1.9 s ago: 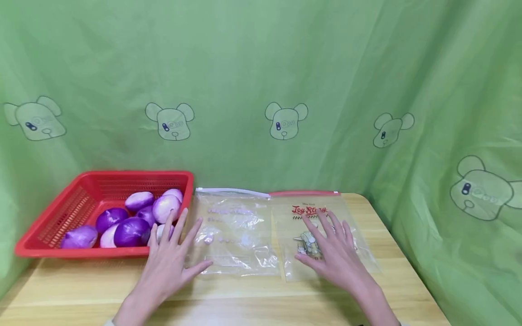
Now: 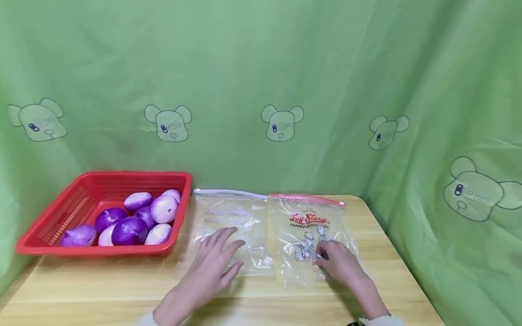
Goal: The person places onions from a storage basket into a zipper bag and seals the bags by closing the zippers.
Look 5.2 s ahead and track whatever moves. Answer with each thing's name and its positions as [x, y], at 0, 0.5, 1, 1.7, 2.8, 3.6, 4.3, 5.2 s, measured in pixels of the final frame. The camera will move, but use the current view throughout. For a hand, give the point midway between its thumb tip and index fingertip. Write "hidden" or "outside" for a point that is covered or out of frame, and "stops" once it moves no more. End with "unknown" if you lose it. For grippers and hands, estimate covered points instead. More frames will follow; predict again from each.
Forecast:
Toy Story zipper bag with red seal: [314, 237] [300, 233] [284, 240] [260, 225] [244, 213] [251, 204] [240, 212] [247, 222]
left hand: [257, 251] [286, 229] [272, 215] [248, 209] [239, 215] [249, 221] [221, 209] [236, 228]
right hand: [328, 258] [330, 245] [323, 249] [290, 223] [250, 222] [254, 208] [281, 203] [288, 207]

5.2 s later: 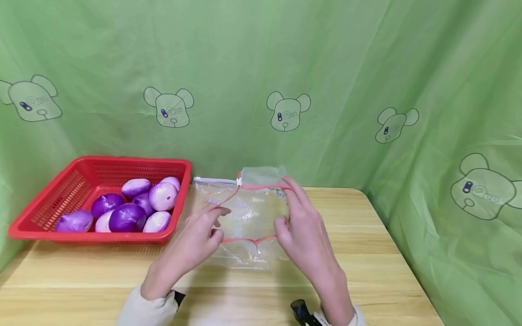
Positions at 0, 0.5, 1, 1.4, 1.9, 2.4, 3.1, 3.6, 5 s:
Toy Story zipper bag with red seal: [251, 214] [255, 217] [254, 215] [258, 217] [263, 216] [262, 217] [263, 217] stops
dark purple onion: [127, 219] [127, 219] [127, 219] [127, 219] [127, 219] [127, 219] [130, 217] [130, 220] [141, 201]
left hand: [238, 219] [237, 230] [232, 229] [235, 225] [210, 209] [174, 201] [152, 205] [148, 213] [159, 196]
right hand: [294, 200] [268, 227] [271, 224] [270, 222] [269, 219] [268, 218] [270, 217] stops

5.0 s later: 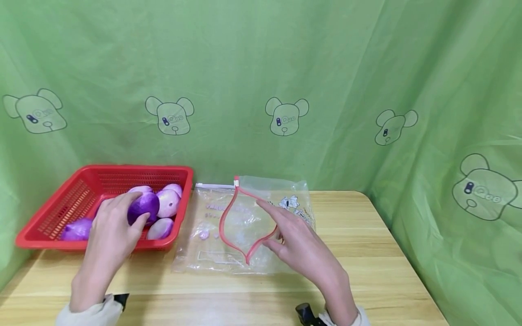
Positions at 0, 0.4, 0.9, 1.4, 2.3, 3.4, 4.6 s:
Toy Story zipper bag with red seal: [267, 220] [266, 219] [264, 219] [260, 221] [256, 221] [256, 222] [263, 221]
dark purple onion: [143, 208] [153, 205] [182, 210] [211, 224] hidden hidden hidden
left hand: [161, 202] [170, 202] [197, 210] [226, 222] [234, 231] [214, 217] [175, 221]

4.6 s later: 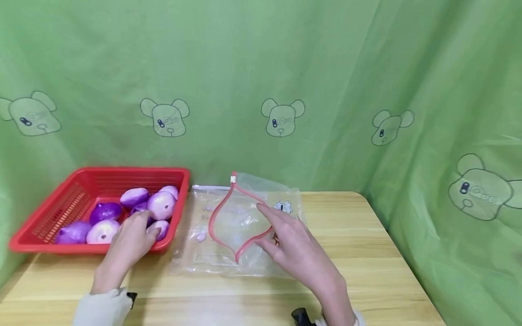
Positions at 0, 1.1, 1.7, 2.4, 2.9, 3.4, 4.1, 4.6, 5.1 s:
white and purple onion: [157, 230] [154, 228] [149, 226] [156, 216] [160, 200] [190, 209] [215, 229] [264, 257] [264, 256]
left hand: [171, 223] [171, 231] [167, 223] [173, 210] [177, 199] [206, 209] [233, 225] [234, 225] [217, 213]

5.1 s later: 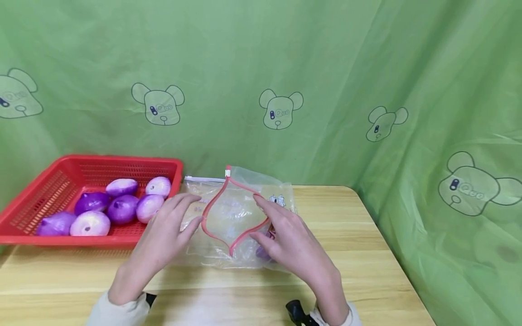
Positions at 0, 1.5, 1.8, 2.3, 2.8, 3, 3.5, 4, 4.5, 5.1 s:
round pale purple onion: [149, 208] [151, 214] [149, 220] [149, 214] [148, 198] [153, 196] [163, 191] [174, 192] [196, 202] [222, 221]
left hand: [215, 206] [169, 210] [169, 210] [167, 206] [166, 192] [170, 190] [179, 188] [190, 190] [211, 201] [238, 219]

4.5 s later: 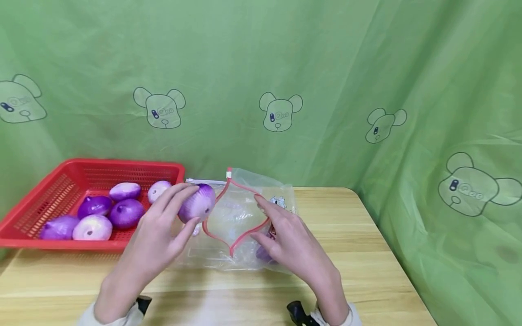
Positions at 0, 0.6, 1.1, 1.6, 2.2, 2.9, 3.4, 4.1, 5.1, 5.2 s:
round pale purple onion: [197, 203] [221, 222] [244, 236] stops
flat white-topped purple onion: [92, 228] [92, 228] [92, 228] [92, 228] [92, 228] [92, 228] [92, 228] [99, 226] [111, 222] [113, 220]
left hand: [212, 203] [238, 221] [237, 225] [230, 222] [212, 210] [182, 202] [148, 201] [116, 222] [130, 214] [131, 212]

